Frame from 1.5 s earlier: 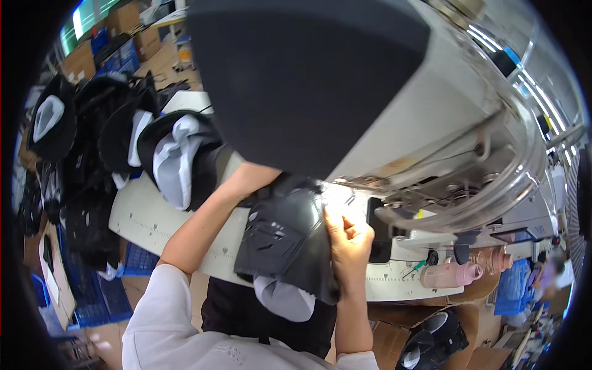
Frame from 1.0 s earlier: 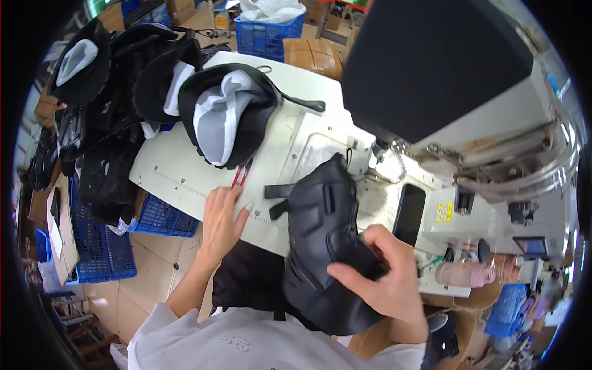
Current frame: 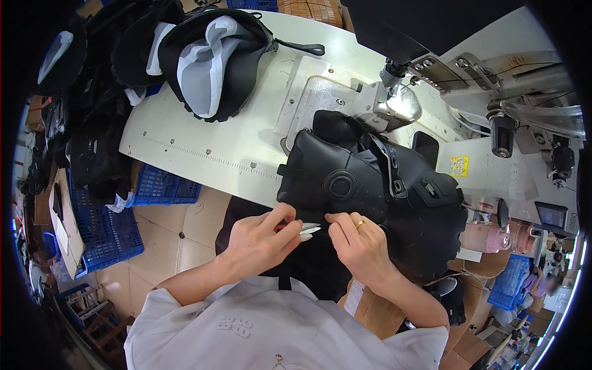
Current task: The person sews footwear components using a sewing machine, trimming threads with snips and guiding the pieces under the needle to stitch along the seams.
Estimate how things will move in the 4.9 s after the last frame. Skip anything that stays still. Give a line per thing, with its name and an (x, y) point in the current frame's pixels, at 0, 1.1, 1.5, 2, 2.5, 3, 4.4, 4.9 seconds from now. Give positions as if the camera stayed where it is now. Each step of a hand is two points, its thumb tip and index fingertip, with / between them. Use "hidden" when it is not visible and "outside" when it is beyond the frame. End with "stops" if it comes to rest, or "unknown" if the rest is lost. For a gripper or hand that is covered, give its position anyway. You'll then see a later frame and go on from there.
black boot upper with grey lining: (368, 196) (364, 224) (465, 314) (492, 319) hidden hidden hidden hidden
black boot upper with grey lining: (213, 65) (213, 65) (213, 65) (213, 65) (230, 62) (280, 167) (322, 183) (314, 170)
red thread snips: (298, 228) (278, 150) (262, 120) (194, 88) stops
left hand: (294, 236)/(294, 229) (261, 155)/(280, 138) (239, 129)/(253, 105) (162, 81)/(144, 73) (164, 80)/(163, 64) (200, 137)/(227, 130) (352, 99)/(352, 86) unknown
right hand: (336, 231)/(339, 231) (342, 279)/(342, 276) (444, 330)/(462, 334) (513, 316)/(511, 324) (458, 220)/(453, 207) (343, 126)/(321, 126) (370, 142)/(357, 154) (351, 133)/(356, 146)

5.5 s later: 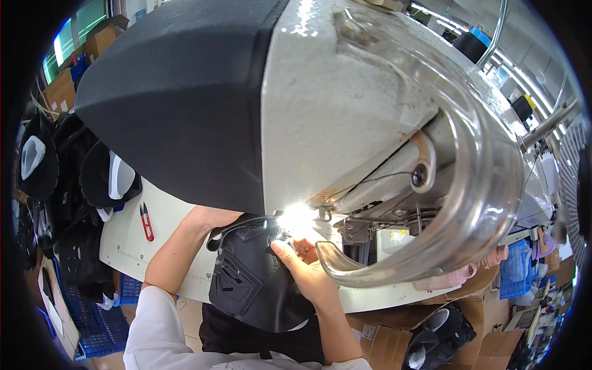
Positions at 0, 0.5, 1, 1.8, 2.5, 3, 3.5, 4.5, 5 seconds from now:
black boot upper with grey lining: (259, 276) (259, 276) (264, 273) (285, 269) (271, 263) (258, 258) (255, 254) (259, 256) (263, 254)
right hand: (277, 246)/(298, 259) (286, 259)/(293, 260) (289, 251)/(293, 249) (319, 240)/(327, 227) (298, 250)/(313, 232) (288, 232)/(295, 242) (286, 254)/(301, 241) (292, 245)/(305, 221) (294, 252)/(302, 231)

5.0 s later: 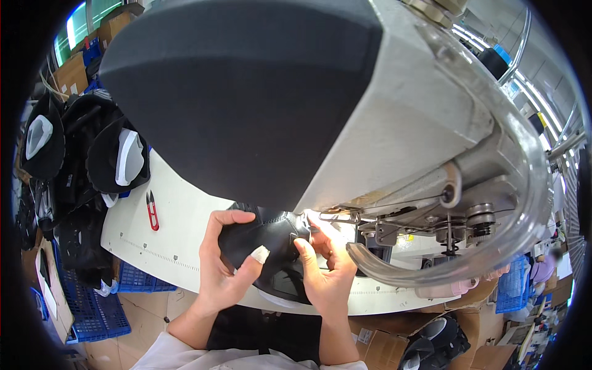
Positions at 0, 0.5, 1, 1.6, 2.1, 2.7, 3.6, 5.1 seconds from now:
black boot upper with grey lining: (268, 252) (284, 254) (282, 255) (274, 251) (267, 250) (264, 248) (253, 245) (268, 252)
left hand: (261, 252)/(246, 217) (299, 284)/(267, 254) (290, 273)/(265, 239) (265, 251)/(256, 215) (257, 223)/(250, 192) (259, 215)/(270, 198) (257, 198)/(264, 202) (250, 230)/(242, 201)
right hand: (300, 252)/(310, 230) (329, 246)/(328, 236) (316, 238)/(323, 221) (308, 242)/(317, 228) (305, 233)/(318, 215) (288, 243)/(317, 222) (288, 242)/(319, 219) (303, 242)/(321, 234)

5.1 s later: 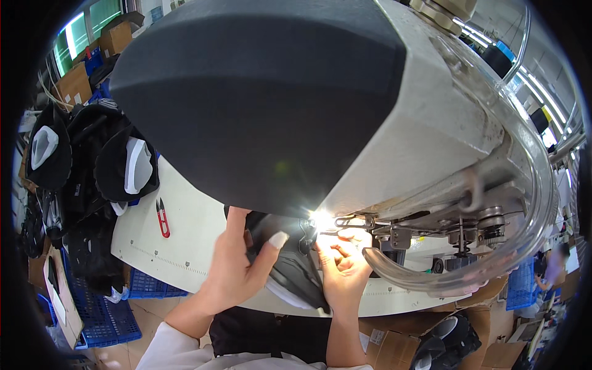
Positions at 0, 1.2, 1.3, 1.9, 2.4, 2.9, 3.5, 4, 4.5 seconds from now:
black boot upper with grey lining: (287, 254) (293, 270) (294, 269) (292, 267) (287, 267) (286, 263) (301, 271) (293, 268) (296, 272)
left hand: (270, 232)/(263, 204) (314, 224)/(295, 200) (304, 226)/(291, 205) (299, 221)/(286, 184) (294, 227)/(302, 201) (298, 214)/(304, 203) (308, 237)/(291, 232) (313, 234)/(300, 213) (308, 225)/(305, 207)
right hand: (321, 245)/(338, 237) (311, 280)/(309, 276) (313, 279)/(309, 274) (309, 279)/(305, 272) (304, 271)/(300, 269) (304, 265)/(303, 273) (324, 262)/(298, 275) (313, 262)/(299, 268) (320, 261)/(302, 266)

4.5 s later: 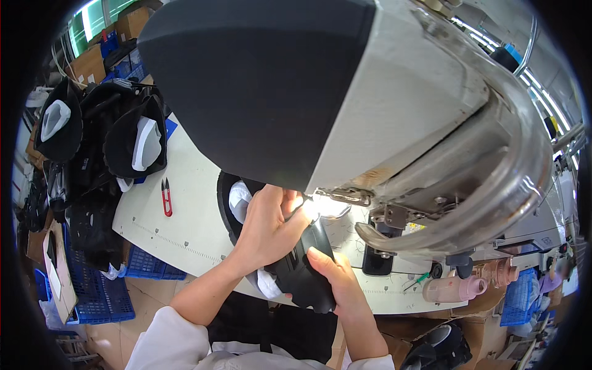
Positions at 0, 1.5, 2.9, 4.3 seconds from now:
black boot upper with grey lining: (287, 259) (286, 247) (227, 252) (253, 212)
left hand: (302, 212)/(300, 193) (289, 194)/(295, 187) (154, 297)/(195, 292) (217, 117)/(219, 113)
right hand: (312, 250)/(294, 254) (317, 231)/(291, 239) (260, 273)/(275, 274) (301, 217)/(300, 228)

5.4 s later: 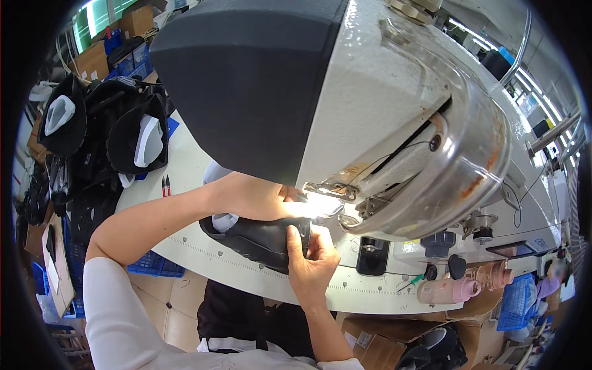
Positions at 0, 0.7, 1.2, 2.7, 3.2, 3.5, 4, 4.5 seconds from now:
black boot upper with grey lining: (259, 231) (258, 232) (258, 228) (259, 228) (257, 223) (257, 217) (259, 214) (277, 250)
left hand: (301, 215)/(284, 200) (303, 207)/(297, 195) (306, 204)/(276, 207) (303, 212)/(296, 201) (289, 194)/(292, 178) (305, 172)/(307, 157) (280, 137)/(281, 120) (284, 221)/(278, 211)
right hand: (290, 231)/(297, 237) (297, 228)/(299, 230) (303, 223)/(303, 225) (299, 227)/(301, 225) (299, 220)/(300, 221) (301, 215)/(303, 224) (292, 239)/(299, 247) (294, 239)/(309, 252)

